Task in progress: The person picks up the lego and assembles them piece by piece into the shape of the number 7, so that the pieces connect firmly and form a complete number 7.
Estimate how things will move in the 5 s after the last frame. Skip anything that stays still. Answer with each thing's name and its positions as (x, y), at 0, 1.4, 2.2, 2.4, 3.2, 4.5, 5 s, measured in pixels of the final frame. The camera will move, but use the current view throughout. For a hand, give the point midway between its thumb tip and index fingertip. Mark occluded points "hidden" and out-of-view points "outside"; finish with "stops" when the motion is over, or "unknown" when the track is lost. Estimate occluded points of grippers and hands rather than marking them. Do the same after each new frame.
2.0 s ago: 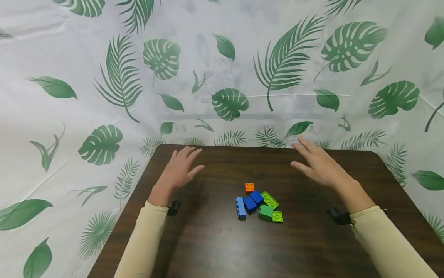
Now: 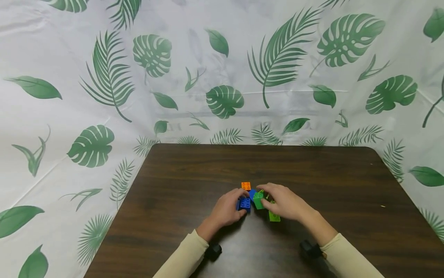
green square brick: (259, 200) (246, 198) (246, 198) (245, 198) (246, 199) (245, 203) (245, 203)
right hand: (260, 195) (249, 198) (256, 190) (253, 191) (253, 197) (248, 192) (247, 193)

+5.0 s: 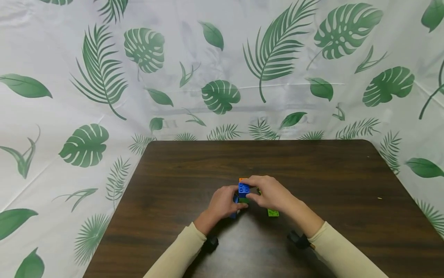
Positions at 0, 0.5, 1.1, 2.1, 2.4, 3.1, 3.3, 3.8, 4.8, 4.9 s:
long lime green plate: hidden hidden (266, 193) (268, 189) (266, 179) (242, 182) stops
left hand: (248, 199) (248, 198) (247, 200) (248, 195) (250, 189) (250, 190) (250, 192) (250, 191) (250, 185) (251, 186)
right hand: (245, 189) (246, 189) (270, 189) (272, 190) (269, 181) (250, 187) (246, 191) stops

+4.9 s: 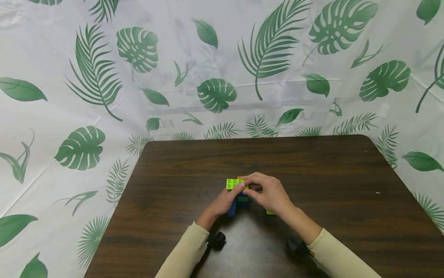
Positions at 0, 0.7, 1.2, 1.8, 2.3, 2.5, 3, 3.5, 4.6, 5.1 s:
small lime green square plate: (271, 212) (271, 212) (270, 206) (261, 217) (238, 224) (236, 224) (228, 218) (215, 193) (220, 186) (220, 190)
long light blue brick: (232, 208) (232, 208) (232, 208) (231, 214) (238, 227) (240, 227) (238, 230) (242, 230) (230, 180) (226, 182)
left hand: (248, 184) (246, 185) (244, 193) (236, 213) (242, 221) (240, 221) (230, 216) (219, 190) (222, 177) (222, 175)
right hand: (244, 188) (245, 185) (264, 204) (262, 219) (239, 227) (238, 225) (238, 224) (247, 229) (237, 185) (232, 187)

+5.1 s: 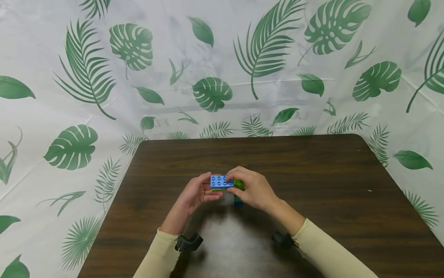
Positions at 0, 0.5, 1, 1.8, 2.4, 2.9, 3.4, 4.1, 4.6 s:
orange square brick: (238, 177) (238, 177) (238, 177) (238, 177) (238, 177) (238, 177) (240, 179) (249, 175) (243, 179)
right hand: (228, 187) (228, 178) (229, 177) (228, 176) (231, 174) (240, 179) (244, 185) (253, 178) (246, 183)

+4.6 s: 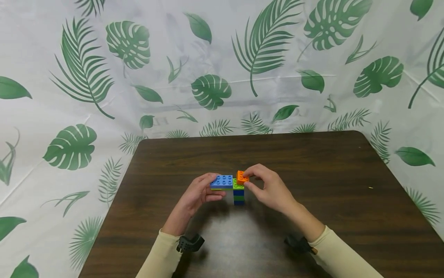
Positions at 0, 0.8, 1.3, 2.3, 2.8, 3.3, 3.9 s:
dark blue square brick: (239, 202) (239, 202) (239, 202) (251, 210) (252, 216) (255, 214) (256, 211)
dark blue square brick: (239, 192) (239, 192) (239, 192) (248, 189) stops
green square brick: (239, 198) (239, 198) (239, 198) (249, 200) (251, 201) (253, 200) (253, 197)
long lime green plate: (236, 185) (234, 188) (234, 189) (241, 183) (243, 181) stops
small lime green square plate: (216, 189) (216, 188) (217, 189) (228, 184) (230, 182) stops
long light blue brick: (222, 181) (222, 181) (222, 181) (230, 177) (232, 176) stops
left hand: (221, 176) (222, 175) (221, 175) (222, 180) (226, 179) (227, 182) (229, 182)
right hand: (246, 181) (241, 186) (241, 185) (251, 175) (253, 174) (254, 176) (254, 178)

